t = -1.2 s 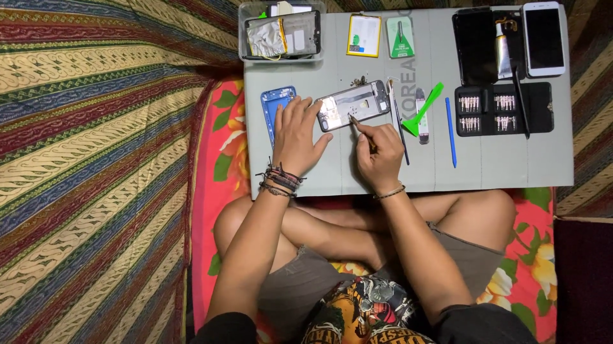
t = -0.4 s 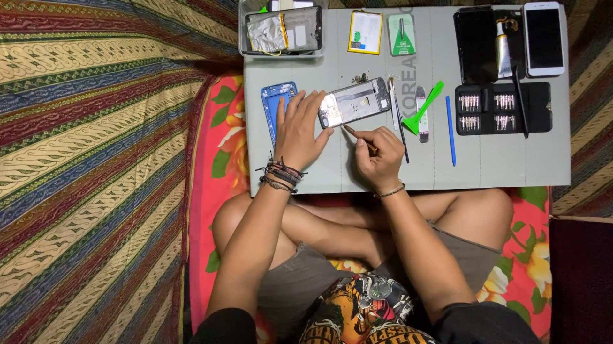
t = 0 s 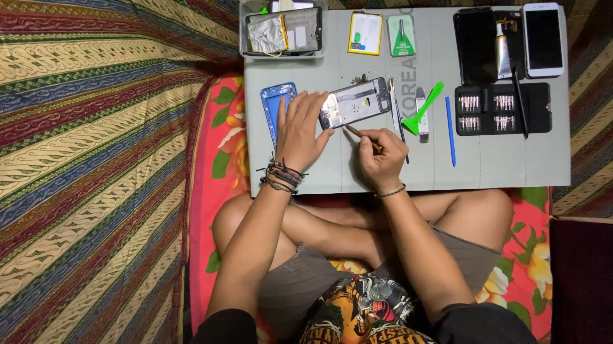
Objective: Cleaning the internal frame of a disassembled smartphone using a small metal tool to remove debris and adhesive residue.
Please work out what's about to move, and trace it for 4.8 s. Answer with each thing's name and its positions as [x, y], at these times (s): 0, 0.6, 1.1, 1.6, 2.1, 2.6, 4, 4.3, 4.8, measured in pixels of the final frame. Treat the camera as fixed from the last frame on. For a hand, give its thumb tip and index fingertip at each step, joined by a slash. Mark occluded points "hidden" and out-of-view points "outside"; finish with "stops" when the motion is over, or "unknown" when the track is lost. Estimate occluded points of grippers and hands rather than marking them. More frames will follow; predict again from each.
small metal screwdriver with yellow-tipped handle: [369, 142] [370, 141] [370, 140] [371, 129] [374, 119] [364, 121] [359, 116] [361, 116] hidden
right hand: [366, 135]/[359, 136] [368, 133]/[361, 134] [367, 132]/[361, 133] [370, 125]/[364, 125] [376, 116]/[370, 115] [360, 119]/[356, 118] [342, 106]/[355, 74] [348, 105]/[345, 88] [349, 104]/[345, 85]

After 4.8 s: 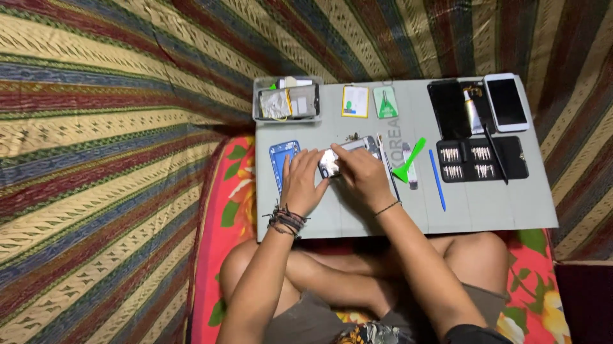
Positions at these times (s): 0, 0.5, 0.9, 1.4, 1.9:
right hand: [338, 160]/[333, 145] [340, 163]/[330, 146] [342, 168]/[331, 150] [338, 169]/[331, 151] [346, 168]/[346, 149]

